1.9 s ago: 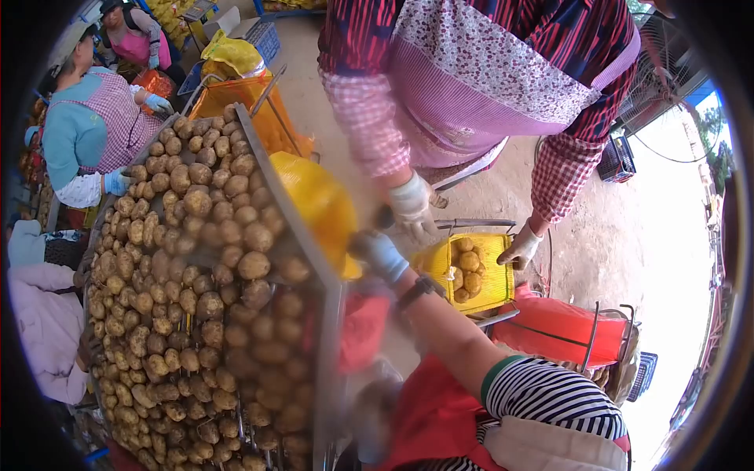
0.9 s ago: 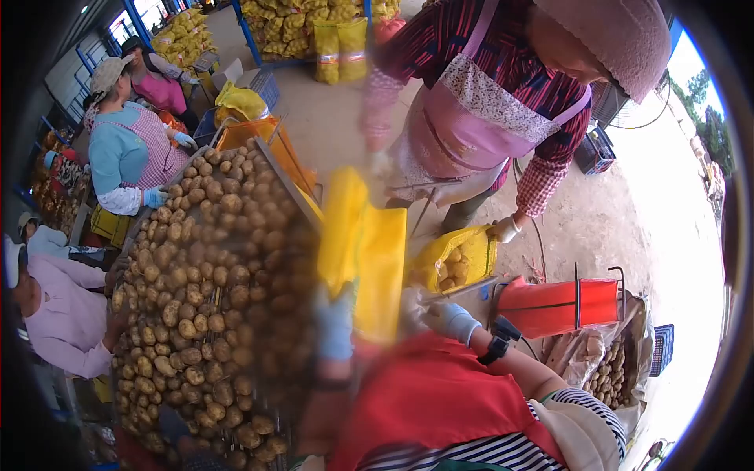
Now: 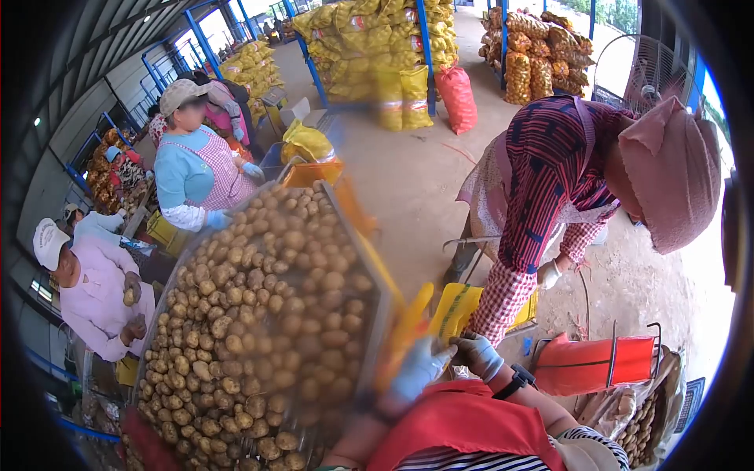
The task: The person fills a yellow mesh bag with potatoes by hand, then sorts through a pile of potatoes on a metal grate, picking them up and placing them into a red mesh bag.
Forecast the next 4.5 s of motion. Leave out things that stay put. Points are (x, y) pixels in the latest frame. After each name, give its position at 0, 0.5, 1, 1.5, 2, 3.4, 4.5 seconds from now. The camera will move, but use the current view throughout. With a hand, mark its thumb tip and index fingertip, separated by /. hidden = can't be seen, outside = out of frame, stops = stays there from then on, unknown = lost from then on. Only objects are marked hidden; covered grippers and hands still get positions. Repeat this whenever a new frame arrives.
yellow mesh bag: (430, 324) (430, 313) (401, 319) (411, 332) (431, 340) (479, 294) (488, 257)
left hand: (452, 349)/(440, 343) (418, 344)/(417, 341) (415, 355)/(411, 355) (401, 366)/(400, 362) (423, 351)/(420, 343) (423, 305)/(422, 294) (460, 250)/(452, 250)
right hand: (454, 338)/(449, 337) (439, 343)/(434, 345) (423, 349)/(414, 336) (415, 364)/(419, 350) (440, 348)/(447, 345) (494, 306)/(490, 299) (513, 246)/(514, 245)

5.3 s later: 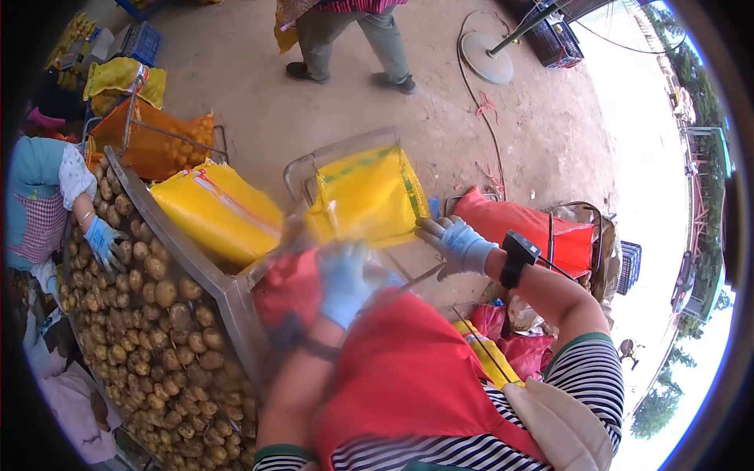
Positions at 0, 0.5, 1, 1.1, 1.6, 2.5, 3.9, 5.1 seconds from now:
yellow mesh bag: (368, 198) (372, 214) (364, 217) (362, 218) (296, 350) stops
left hand: (383, 278)/(363, 246) (374, 284)/(359, 263) (375, 297)/(361, 268) (352, 308)/(328, 286) (285, 451)/(276, 452) (263, 462)/outside outside outside
right hand: (438, 271)/(420, 233) (430, 244)/(430, 219) (433, 233)/(426, 218) (414, 219)/(410, 206) (209, 412)/(195, 403) (171, 419)/(163, 402) outside/(219, 469) (193, 413)/(174, 404)

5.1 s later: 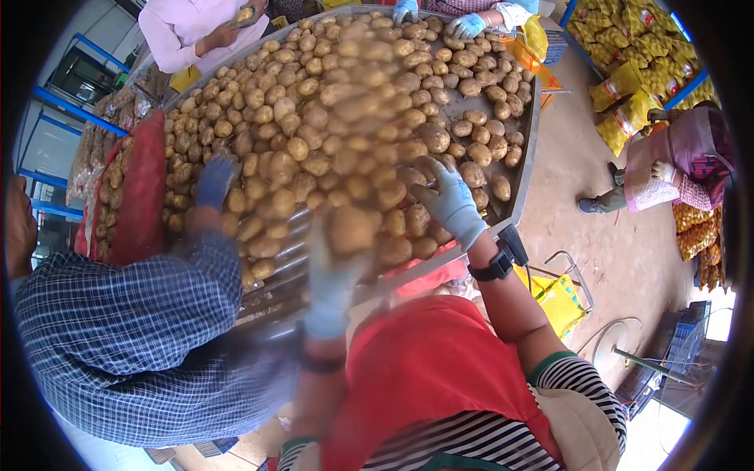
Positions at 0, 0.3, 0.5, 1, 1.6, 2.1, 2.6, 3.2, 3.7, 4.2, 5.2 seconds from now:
large round potato: (350, 230) (361, 238) (366, 235) (376, 231) (386, 236) (459, 257) (553, 294) hidden hidden hidden hidden
oval potato: hidden hidden hidden hidden hidden hidden hidden hidden (334, 246) (307, 266) (351, 259)
large oblong potato: hidden hidden hidden hidden hidden hidden hidden hidden hidden (209, 239) (220, 272)
left hand: (371, 249)/(330, 201) (386, 266)/(322, 204) (389, 263)/(321, 203) (399, 256)/(334, 199) (405, 262)/(356, 201) (441, 285)/(434, 235) (293, 289)/(284, 281) (218, 275)/(233, 260) (213, 250)/(204, 247) (223, 245)/(208, 235) (208, 286)/(215, 255)
right hand: (414, 189)/(418, 165) (376, 252)/(368, 235) (418, 169)/(420, 156) (417, 191)/(418, 175) (400, 223)/(398, 207) (474, 238)/(456, 228) (560, 276)/(555, 283) (553, 245)/(547, 249) (329, 216)/(321, 229) (298, 229)/(289, 250) (343, 221)/(328, 236)

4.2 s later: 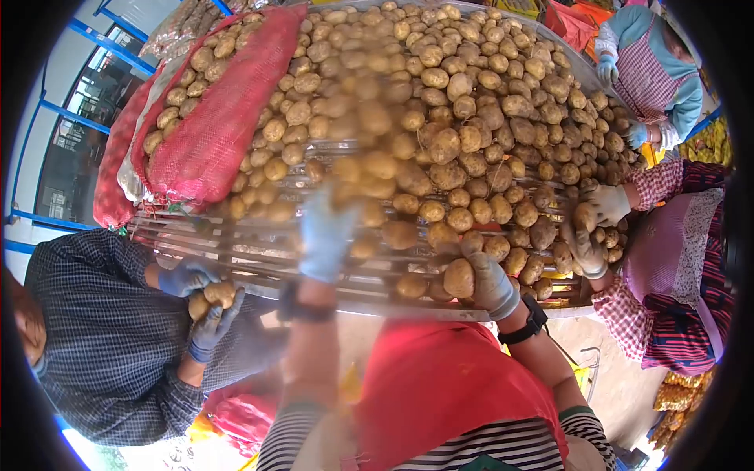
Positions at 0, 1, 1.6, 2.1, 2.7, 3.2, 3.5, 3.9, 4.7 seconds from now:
oval potato: (459, 279) (490, 288) (526, 316) (557, 335) (571, 336) (551, 343) (563, 360) (550, 406) hidden
large brown potato: hidden (486, 248) (539, 278) (573, 297) (591, 297) (567, 307) (580, 324) (567, 395) hidden
large oblong potato: (344, 183) (346, 232) (519, 270) (552, 292) (568, 290) (551, 301) (566, 318) (574, 322) hidden
left hand: (360, 200)/(344, 177) (328, 245)/(344, 206) (531, 301)/(511, 231) (554, 305)/(567, 286) (523, 260)/(507, 213) (569, 297)/(553, 260) (568, 327)/(574, 291) (579, 316)/(575, 309) (583, 333)/(578, 306)
right hand: (474, 239)/(441, 250) (506, 251)/(477, 252) (564, 285)/(524, 266) (593, 308)/(560, 296) (610, 301)/(573, 281) (583, 321)/(557, 290) (589, 337)/(570, 317) (571, 397)/(564, 390) (590, 334)/(597, 327)

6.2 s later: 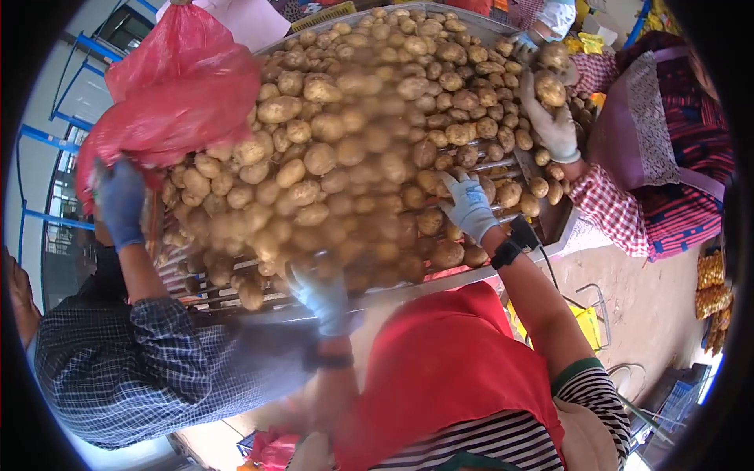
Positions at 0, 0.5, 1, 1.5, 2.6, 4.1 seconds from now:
pair of potatoes: hidden hidden (363, 179) (438, 208) hidden hidden
left hand: (338, 263)/(294, 254) (315, 256)/(294, 249) (302, 176)/(281, 165) (375, 211)/(374, 171) (325, 377)/(306, 366) (269, 256)/(249, 255)
right hand: (443, 202)/(442, 172) (342, 184)/(345, 160) (369, 153)/(346, 163) (465, 182)/(411, 186) (526, 213)/(524, 202) (294, 212)/(286, 202)

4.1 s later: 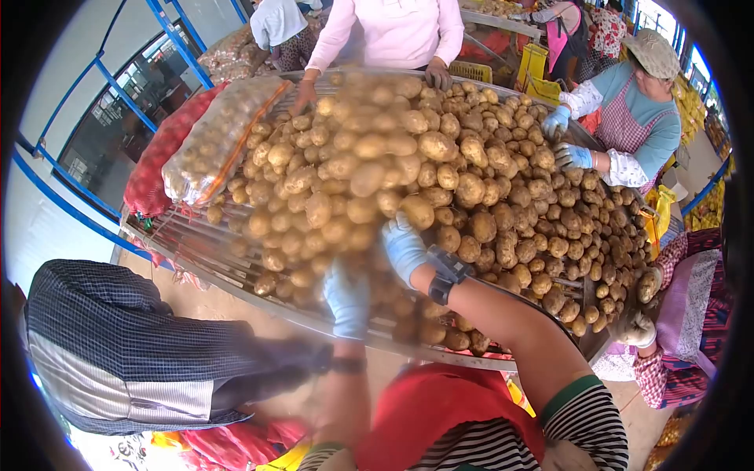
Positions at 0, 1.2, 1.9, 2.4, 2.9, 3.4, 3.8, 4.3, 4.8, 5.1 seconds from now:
handful of potatoes: hidden (490, 309) (432, 236) (435, 243) (481, 274) (542, 348) (565, 459) hidden hidden hidden
round yellow potato: hidden hidden (329, 226) (381, 258) (447, 299) (554, 337) (581, 445) hidden hidden hidden
left hand: (364, 269)/(340, 255) (371, 247)/(358, 225) (332, 235)/(324, 211) (373, 223)/(399, 230) (451, 265)/(466, 270) (564, 316)/(567, 326) (587, 444)/(588, 434) (557, 373)/(558, 367) (408, 322)/(413, 314) (388, 288)/(389, 281)
right hand: (398, 240)/(394, 226) (514, 279)/(484, 286) (423, 240)/(437, 208) (443, 225)/(431, 215) (507, 255)/(489, 248) (556, 348)/(542, 334) (573, 466)/(574, 452) (566, 391)/(562, 385) (473, 199)/(482, 177) (469, 192)/(470, 169)

